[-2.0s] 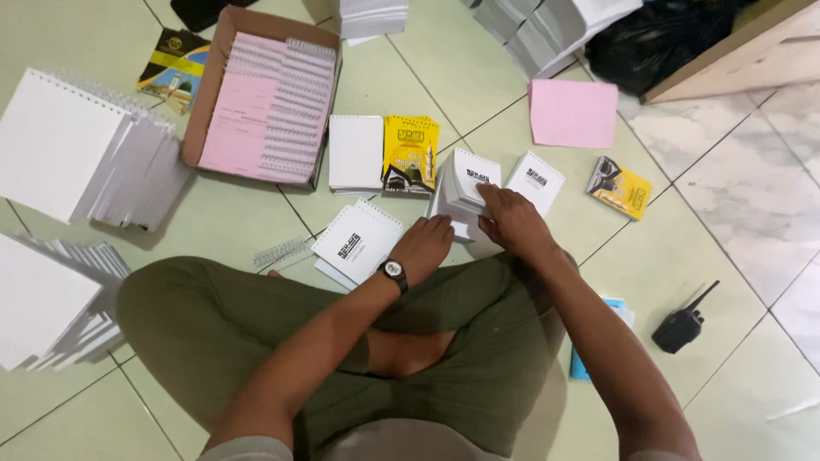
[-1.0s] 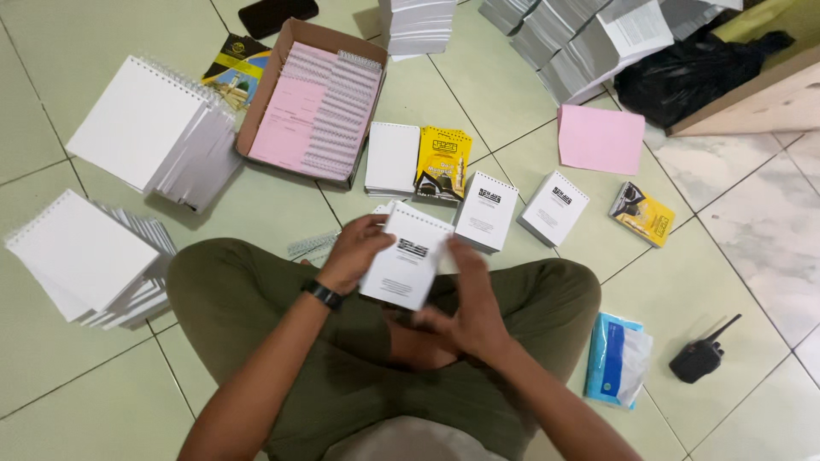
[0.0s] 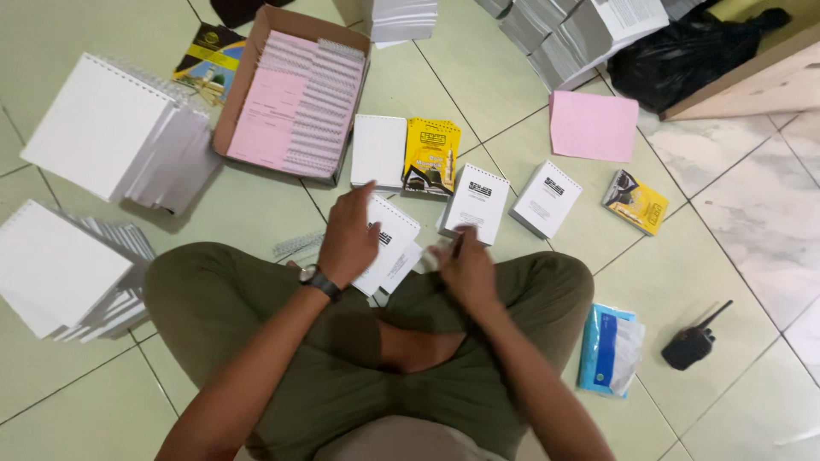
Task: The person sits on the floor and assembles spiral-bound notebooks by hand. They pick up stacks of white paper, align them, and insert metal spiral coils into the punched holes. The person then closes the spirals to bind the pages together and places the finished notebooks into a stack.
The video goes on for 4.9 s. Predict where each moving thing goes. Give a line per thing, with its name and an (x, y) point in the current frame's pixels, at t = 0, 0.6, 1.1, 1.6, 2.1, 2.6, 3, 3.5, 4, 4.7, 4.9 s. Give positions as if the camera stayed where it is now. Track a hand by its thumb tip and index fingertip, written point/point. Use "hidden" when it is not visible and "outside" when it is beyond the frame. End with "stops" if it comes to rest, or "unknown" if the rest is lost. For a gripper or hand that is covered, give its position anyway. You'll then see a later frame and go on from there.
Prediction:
thick stack of white punched pages with black logo: (386, 239) (372, 230) stops
left hand: (373, 225)/(372, 183) (461, 213)/(467, 203) (460, 219)/(463, 208) (459, 216)/(460, 210) (457, 212)/(457, 218) (459, 213)/(467, 206) (462, 218)/(465, 212) (463, 213)/(461, 216) (459, 221)/(462, 214) stops
right hand: (432, 250)/(456, 232) (469, 237)/(477, 205) (486, 231)/(482, 205) (484, 238)/(482, 194) (476, 244)/(478, 192) (479, 236)/(479, 191) (483, 235)/(481, 198) (483, 236)/(488, 190) stops

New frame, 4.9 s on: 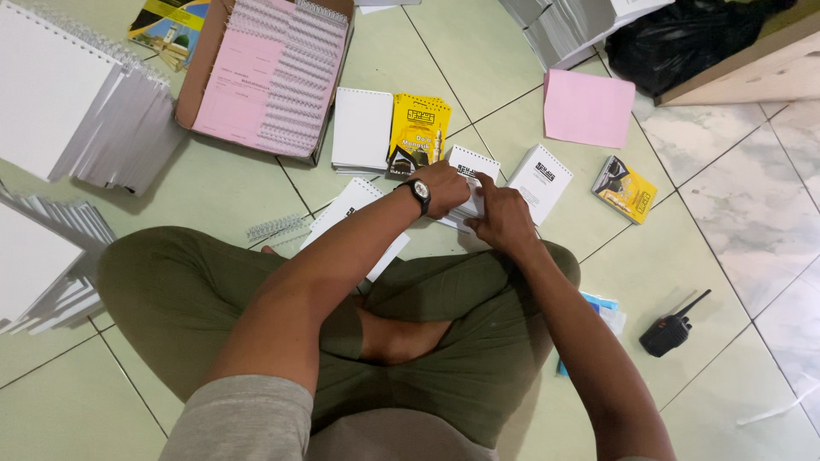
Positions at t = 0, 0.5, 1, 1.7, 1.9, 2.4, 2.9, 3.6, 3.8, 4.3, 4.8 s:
thick stack of white punched pages with black logo: (471, 175) (472, 176) (471, 176) (472, 175) (473, 174) (484, 163) (546, 176) stops
small stack of white punched pages with black logo: hidden hidden hidden hidden hidden (457, 191) (457, 191) (465, 187) (465, 187) (471, 188) (481, 186)
left hand: (445, 209)/(451, 196) (446, 208)/(452, 197) (447, 206)/(450, 197) (448, 207)/(455, 194) (458, 204)/(464, 194) (453, 227)/(458, 218) (455, 230)/(458, 217) (449, 209)/(444, 192) (451, 206)/(444, 191) (450, 209)/(441, 188) (461, 194)/(459, 164)
right hand: (471, 225)/(476, 176) (469, 224)/(478, 178) (470, 224)/(477, 177) (470, 215)/(473, 192) (469, 218)/(474, 199) (497, 201)/(510, 167) (565, 200)/(557, 183) (483, 214)/(499, 197) (461, 206)/(473, 209) (471, 211)/(482, 199) (478, 207)/(496, 185)

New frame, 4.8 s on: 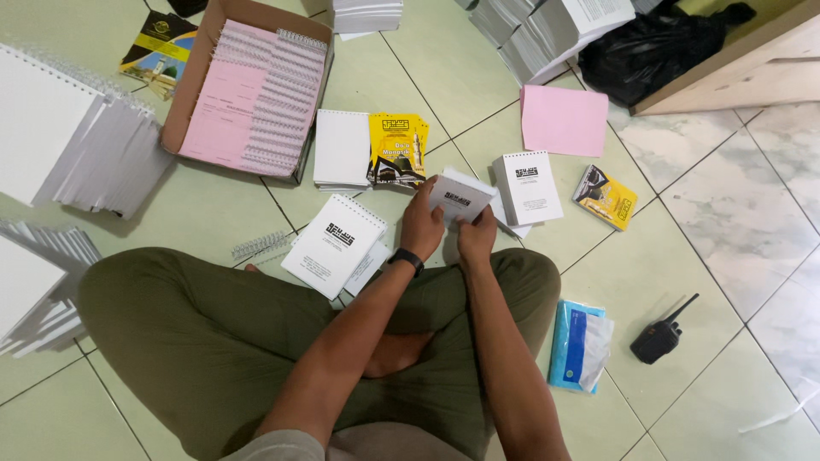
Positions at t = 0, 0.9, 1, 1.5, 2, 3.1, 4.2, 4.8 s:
small stack of white punched pages with black logo: (461, 199) (461, 205) (460, 207) (456, 203) (461, 193) (387, 133) (444, 209) (439, 214)
left hand: (438, 207)/(435, 178) (432, 211)/(432, 189) (434, 211)/(433, 191) (431, 204)/(427, 188) (438, 202)/(436, 185) (333, 230)/(315, 197) (319, 227)/(286, 202) (322, 251)/(286, 214)
right hand: (459, 219)/(475, 198) (469, 222)/(513, 192) (471, 222)/(471, 214) (467, 219)/(468, 217) (461, 217)/(460, 215) (384, 147)/(391, 151) (450, 212)/(472, 203) (328, 276)/(353, 232)

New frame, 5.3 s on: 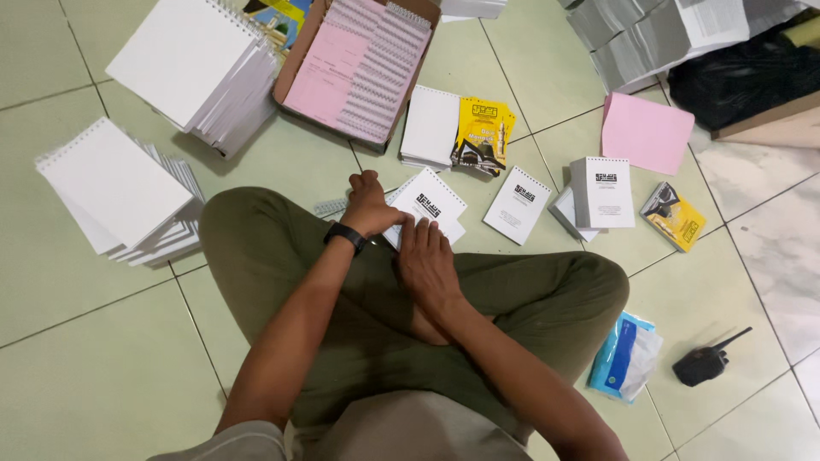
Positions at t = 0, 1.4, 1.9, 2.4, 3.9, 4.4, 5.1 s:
left hand: (409, 224)/(376, 180) (377, 207)/(384, 206) stops
right hand: (393, 257)/(411, 220) (415, 234)/(419, 214) (414, 232)/(419, 215) stops

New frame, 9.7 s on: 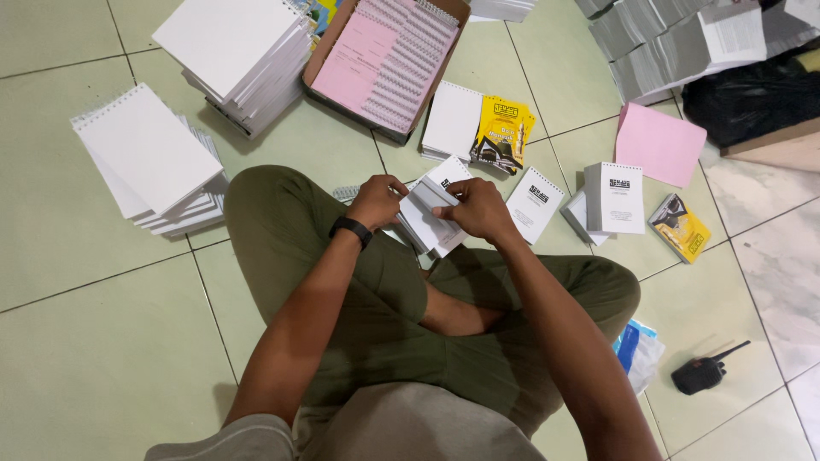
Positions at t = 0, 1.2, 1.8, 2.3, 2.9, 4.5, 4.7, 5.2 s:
thick stack of white punched pages with black logo: (439, 188) (439, 187) (440, 187) (442, 185) (562, 178) (652, 211) (599, 192) (440, 201)
thin bunch of white punched pages with black logo: hidden hidden hidden hidden (437, 189) (519, 203) stops
left hand: (402, 199)/(406, 194) (401, 200)/(407, 196) (400, 202)/(407, 196) (405, 210)/(405, 195) (407, 194)/(408, 166) (547, 233)/(525, 226) (517, 197)/(518, 184) (423, 189)/(419, 182)
right hand: (436, 212)/(443, 206) (436, 210)/(442, 205) (437, 210)/(443, 204) (437, 207)/(443, 199) (579, 190)/(593, 199) (672, 220)/(682, 248) (608, 213)/(620, 221) (427, 239)/(428, 223)

